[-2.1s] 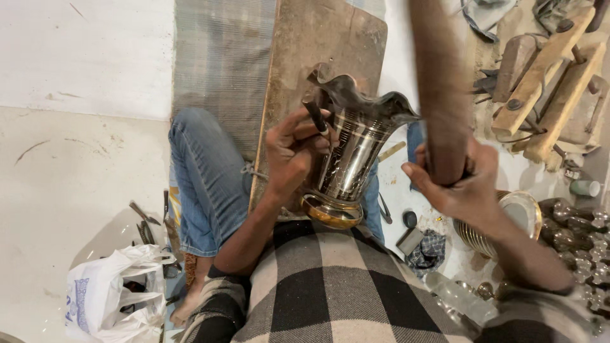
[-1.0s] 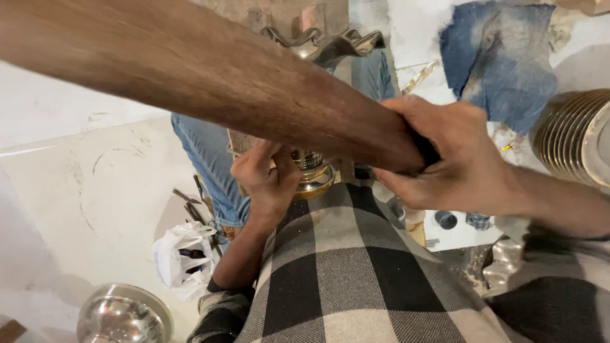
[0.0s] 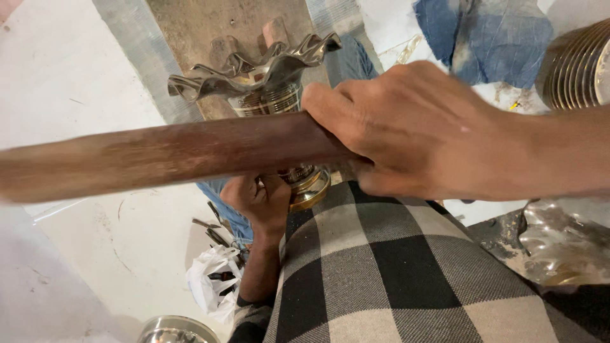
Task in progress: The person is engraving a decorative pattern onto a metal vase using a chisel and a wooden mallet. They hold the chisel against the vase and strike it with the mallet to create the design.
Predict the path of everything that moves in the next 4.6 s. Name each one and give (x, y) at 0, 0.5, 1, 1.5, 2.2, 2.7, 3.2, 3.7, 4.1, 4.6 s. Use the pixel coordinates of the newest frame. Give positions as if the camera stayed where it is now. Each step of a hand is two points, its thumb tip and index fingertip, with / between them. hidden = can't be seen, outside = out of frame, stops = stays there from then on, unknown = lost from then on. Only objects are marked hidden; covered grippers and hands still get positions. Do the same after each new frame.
wooden mallet stick: (191, 152) (200, 149) (193, 149) (252, 141) (229, 145) (241, 132) (270, 121) (273, 110) (276, 120) (285, 126)
left hand: (265, 164)/(265, 156) (266, 161)/(267, 153) (268, 168)/(269, 161) (266, 161)/(262, 149) (270, 168)/(274, 149) (275, 162)/(278, 141) (282, 153)/(286, 135) (287, 155)/(288, 132) (288, 166)/(290, 137) (289, 163)/(294, 132)
right hand: (372, 151)/(335, 106) (355, 141)/(326, 106) (363, 159)/(333, 122) (402, 144)/(382, 108) (392, 152)/(363, 117) (381, 140)/(359, 96) (413, 129)/(388, 96) (412, 137)/(389, 96) (404, 137)/(386, 113) (416, 133)/(398, 105)

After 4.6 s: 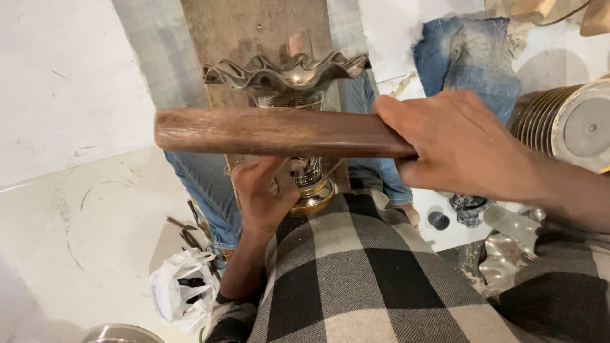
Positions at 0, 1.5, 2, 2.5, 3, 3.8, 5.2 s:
wooden mallet stick: (286, 132) (434, 123) (460, 10) (378, 34) (331, 102) (411, 38) (468, 74)
small dark-handled chisel: hidden (315, 139) (327, 130) (333, 129) (335, 136) (344, 129) (363, 122)
left hand: (282, 170)/(294, 140) (300, 157)/(304, 128) (301, 154)/(311, 123) (309, 162)/(317, 124) (318, 162)/(326, 122) (326, 154)/(335, 115) (326, 139)/(352, 114)
right hand: (408, 156)/(396, 129) (369, 160)/(380, 154) (392, 110)/(401, 106) (403, 115)/(401, 94) (405, 113)/(399, 90) (400, 103)/(411, 96) (446, 110)/(447, 100)

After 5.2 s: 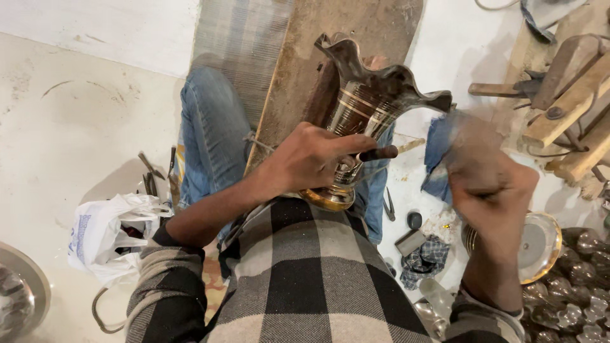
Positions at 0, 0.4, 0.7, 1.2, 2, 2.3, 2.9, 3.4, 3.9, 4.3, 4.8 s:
wooden mallet stick: (475, 157) (442, 158) (482, 168) (536, 196) (519, 228) (469, 212) (450, 218) (455, 226) (447, 243) (451, 269) (438, 274)
small dark-handled chisel: (374, 154) (378, 156) (380, 158) (380, 161) (384, 170) (386, 174) (386, 183) (386, 189) (386, 197) (383, 201) (381, 206)
left hand: (333, 153)/(370, 142) (342, 153)/(380, 144) (343, 157)/(382, 148) (340, 156)/(388, 149) (347, 153)/(390, 159) (350, 153)/(391, 164) (349, 156)/(390, 171) (350, 153)/(390, 179) (353, 161)/(390, 185) (358, 165)/(390, 191) (361, 174)/(390, 200)
right hand: (443, 177)/(450, 170) (448, 189)/(464, 184) (453, 191)/(469, 189) (461, 191)/(479, 192) (451, 200)/(469, 208) (450, 218)/(462, 223) (445, 235)/(451, 238) (446, 240)/(462, 242) (435, 245)/(453, 246) (432, 258)/(456, 260) (433, 269)/(443, 272)

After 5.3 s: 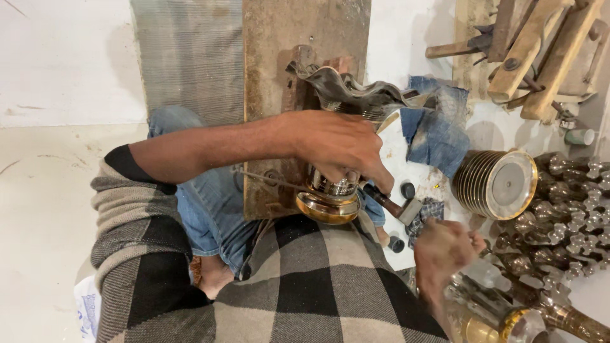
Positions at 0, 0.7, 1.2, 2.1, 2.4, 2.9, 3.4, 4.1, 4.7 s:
wooden mallet stick: (443, 243) (432, 231) (428, 222) (448, 211) (483, 252) (428, 215) (426, 201) (406, 202) (378, 178)
small dark-handled chisel: (379, 196) (382, 202) (383, 202) (379, 182) (379, 185) (378, 190) (375, 181) (358, 173) (350, 164)
left hand: (356, 172)/(389, 191) (354, 175)/(385, 192) (366, 173)/(386, 193) (348, 154)/(377, 168) (349, 153)/(381, 173) (351, 161)/(383, 181) (344, 157)/(371, 170) (326, 147)/(371, 166) (302, 160)/(354, 153)
right hand: (420, 229)/(434, 230) (430, 231)/(442, 233) (411, 227)/(419, 225) (430, 208)/(439, 207) (420, 209)/(425, 215) (416, 214)/(431, 212) (381, 205)/(391, 205) (370, 203)/(377, 203) (353, 194)/(360, 196)

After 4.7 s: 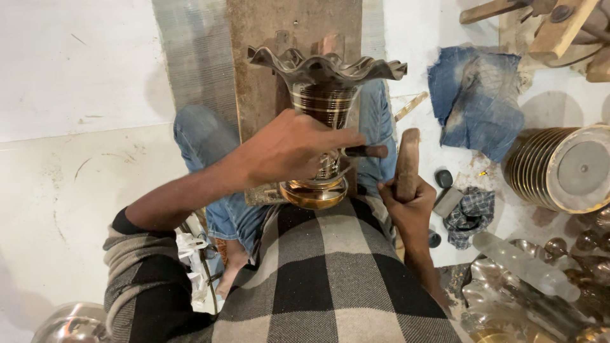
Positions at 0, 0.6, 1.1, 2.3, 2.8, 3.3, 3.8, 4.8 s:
wooden mallet stick: (408, 167) (406, 174) (394, 148) (389, 140) (438, 145) (401, 162) (434, 183) (410, 187)
small dark-handled chisel: (362, 152) (351, 156) (343, 138) (330, 146) (334, 150) (336, 157) (338, 162) (284, 119)
left hand: (313, 150)/(365, 140) (313, 143)/(360, 138) (303, 151)/(337, 125) (288, 171)/(319, 135) (293, 166)/(324, 138) (294, 167)/(324, 145) (297, 165)/(334, 147) (291, 130)/(294, 112)
right hand: (381, 185)/(388, 187) (415, 176)/(425, 177) (372, 176)/(381, 175) (401, 154)/(405, 147) (397, 166)/(414, 179) (389, 172)/(394, 162) (386, 176)/(397, 177) (336, 188)/(342, 185)

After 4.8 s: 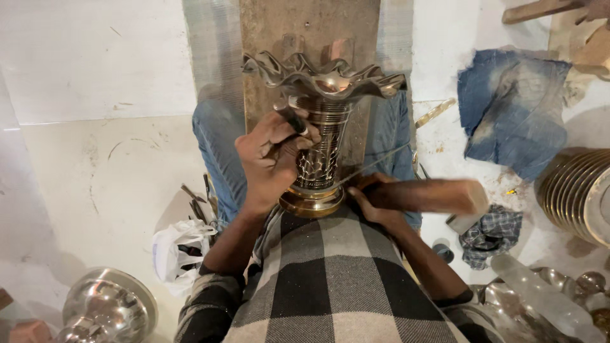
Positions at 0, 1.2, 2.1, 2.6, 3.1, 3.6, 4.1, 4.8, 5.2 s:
wooden mallet stick: (426, 196) (270, 36) (342, 73) (358, 70) (377, 72) (408, 58) (406, 74) (418, 82) (553, 24)
small dark-handled chisel: (294, 120) (326, 124) (348, 121) (355, 120) (363, 120) (373, 120) (380, 121) (388, 118) (246, 78)
left hand: (301, 131)/(304, 113) (314, 132)/(318, 108) (321, 140)/(340, 107) (328, 139)/(351, 107) (334, 136)/(361, 107) (336, 128)/(370, 107) (343, 123)/(380, 106) (351, 120)/(388, 106) (264, 75)/(253, 55)
right hand: (349, 189)/(355, 187) (399, 140)/(407, 106) (436, 150)/(442, 122) (442, 149)/(453, 125) (448, 154)/(458, 123) (453, 149)/(467, 118) (469, 163)/(477, 136) (469, 174)/(479, 149) (434, 130)/(463, 108)

